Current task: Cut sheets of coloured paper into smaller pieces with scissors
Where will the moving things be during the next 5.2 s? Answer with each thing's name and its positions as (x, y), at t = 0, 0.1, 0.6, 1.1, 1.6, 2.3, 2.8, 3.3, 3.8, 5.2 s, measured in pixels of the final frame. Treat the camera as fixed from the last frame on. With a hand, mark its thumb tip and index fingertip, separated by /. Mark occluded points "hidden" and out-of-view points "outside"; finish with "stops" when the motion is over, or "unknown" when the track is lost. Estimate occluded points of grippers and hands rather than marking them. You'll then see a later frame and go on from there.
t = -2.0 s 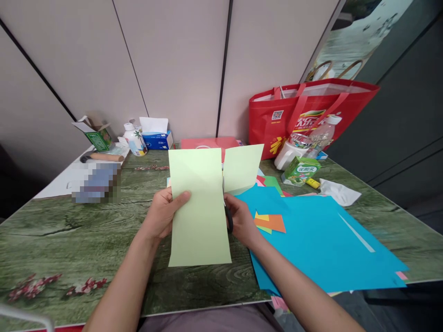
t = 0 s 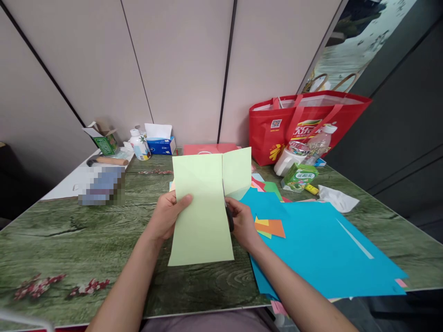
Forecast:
black-handled scissors: (228, 212) (236, 201) (247, 197) (250, 195) (234, 209) (218, 225) stops
light green paper sheet: (201, 208) (196, 205) (194, 181) (199, 186) (198, 188) (184, 168) (189, 178) (193, 181) (197, 183) (197, 184)
left hand: (194, 197)/(195, 196) (192, 195)/(192, 193) (185, 187)/(187, 186) (205, 200)/(204, 186) (216, 204)/(215, 196) (195, 179)/(187, 169) (201, 185)/(195, 181) (202, 187)/(199, 187) (205, 191)/(201, 190) (206, 192)/(199, 187)
right hand: (217, 207)/(219, 206) (222, 203)/(223, 202) (230, 199)/(236, 190) (240, 193)/(246, 183) (217, 212)/(220, 200) (205, 239)/(204, 222) (202, 231)/(203, 221) (202, 230)/(203, 222) (204, 232)/(205, 220) (203, 232)/(207, 222)

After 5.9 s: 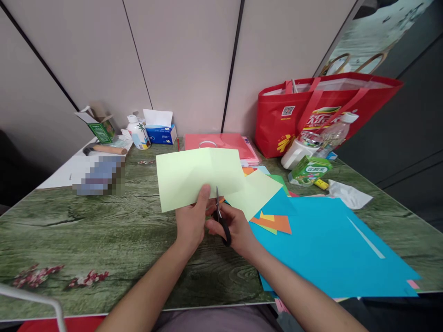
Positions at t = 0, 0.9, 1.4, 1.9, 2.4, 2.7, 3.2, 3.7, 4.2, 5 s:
black-handled scissors: (221, 217) (226, 218) (226, 218) (226, 217) (226, 217) (226, 217) (229, 217) (230, 216) stops
light green paper sheet: (199, 176) (213, 178) (211, 178) (211, 178) (211, 178) (212, 178) (217, 180) (217, 179) (217, 179) (226, 182)
left hand: (211, 185)/(201, 178) (215, 190)/(209, 183) (215, 190)/(208, 183) (215, 190)/(207, 181) (215, 190)/(207, 183) (215, 190)/(207, 181) (218, 194)/(211, 184) (218, 193)/(209, 183) (217, 193)/(209, 182) (221, 196)/(212, 185)
right hand: (205, 229)/(209, 219) (207, 223)/(218, 210) (207, 222)/(217, 211) (207, 223)/(218, 212) (207, 221)/(219, 213) (206, 222)/(219, 213) (209, 220)/(224, 211) (210, 219)/(225, 211) (210, 219)/(222, 205) (213, 217)/(226, 219)

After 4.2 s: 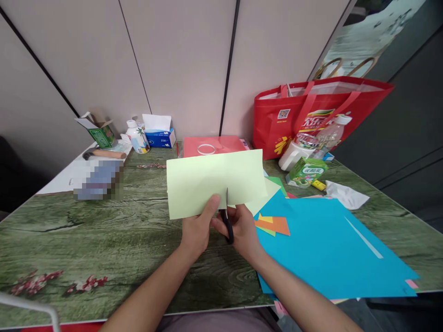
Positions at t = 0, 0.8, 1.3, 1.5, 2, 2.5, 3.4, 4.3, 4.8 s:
black-handled scissors: (228, 219) (231, 217) (231, 217) (231, 217) (233, 219) (233, 218) (263, 191) (251, 197) (214, 225)
light green paper sheet: (215, 182) (224, 185) (224, 184) (224, 184) (230, 186) (230, 186) (203, 195) (214, 180) (189, 172)
left hand: (215, 196)/(207, 185) (219, 199)/(211, 188) (219, 199)/(211, 188) (219, 200)/(211, 189) (222, 202)/(220, 194) (222, 201)/(217, 191) (192, 188)/(196, 186) (217, 194)/(207, 181) (197, 181)/(187, 165)
right hand: (209, 222)/(220, 207) (211, 220)/(224, 222) (211, 219)/(221, 219) (211, 218)/(216, 213) (213, 219)/(221, 217) (214, 217)/(221, 220) (254, 186)/(248, 180) (239, 193)/(242, 192) (201, 241)/(202, 221)

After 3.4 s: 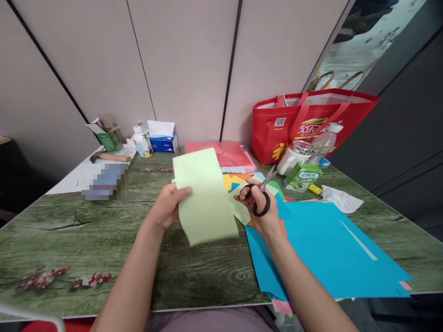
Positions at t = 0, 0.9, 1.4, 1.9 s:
black-handled scissors: (260, 192) (249, 198) (215, 223) (222, 218)
light green paper sheet: (205, 196) (215, 182) (192, 174) (205, 180)
left hand: (194, 188)/(198, 187) (218, 195)/(208, 183) (199, 182)/(190, 168) (207, 187)/(208, 186)
right hand: (252, 187)/(246, 182) (238, 194)/(241, 194) (202, 237)/(203, 220) (208, 226)/(208, 214)

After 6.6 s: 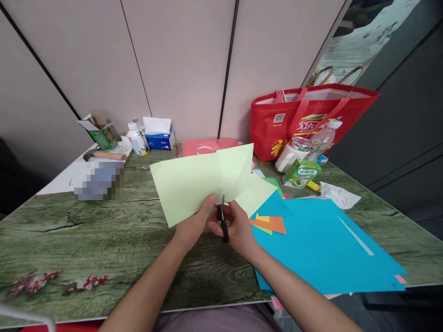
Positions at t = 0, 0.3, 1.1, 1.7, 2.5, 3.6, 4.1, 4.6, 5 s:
black-handled scissors: (224, 220) (225, 221) (225, 220) (227, 220) (228, 219) (229, 216) (228, 216) (228, 215) (223, 209)
light green paper sheet: (204, 182) (208, 182) (210, 183) (212, 186) (209, 186) (203, 189) (202, 190) (197, 187) (193, 185)
left hand: (212, 197)/(200, 184) (213, 198)/(202, 183) (213, 198)/(201, 183) (217, 199)/(206, 188) stops
right hand: (206, 225)/(215, 208) (207, 223)/(218, 210) (208, 222)/(218, 213) (208, 221)/(221, 213) (210, 220)/(222, 212) (211, 218)/(223, 215) (210, 218)/(219, 208) (210, 217)/(221, 214) (212, 210)/(213, 215)

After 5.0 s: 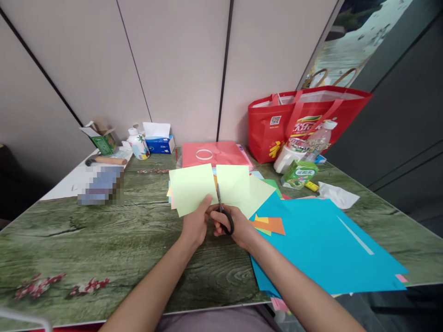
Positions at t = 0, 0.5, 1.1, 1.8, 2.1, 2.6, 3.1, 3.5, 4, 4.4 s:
black-handled scissors: (222, 211) (247, 195) (232, 212) (260, 200) (243, 212) (237, 211) (246, 203) (228, 208) (244, 198) (246, 197)
light green paper sheet: (192, 188) (192, 189) (187, 177) (193, 183) (227, 196) (235, 193) (235, 197) (227, 186) (207, 183) (209, 183)
light green paper piece: (258, 195) (258, 195) (254, 191) (258, 171) (248, 169) (276, 202) (279, 199) (247, 194) hidden hidden
left hand: (213, 194)/(218, 207) (211, 199)/(203, 190) (190, 190)/(180, 187) (200, 197)/(193, 188) (230, 208)/(227, 194) (215, 200)/(214, 195) (224, 207)/(223, 205) (206, 189)/(224, 199) (207, 189)/(206, 178) (211, 195)/(207, 179)
right hand: (211, 212)/(212, 217) (234, 192)/(239, 185) (229, 213)/(230, 201) (255, 190)/(259, 188) (238, 208)/(235, 210) (229, 208)/(228, 204) (250, 208)/(246, 200) (234, 211)/(224, 206) (228, 199)/(236, 194) (231, 198)/(238, 191)

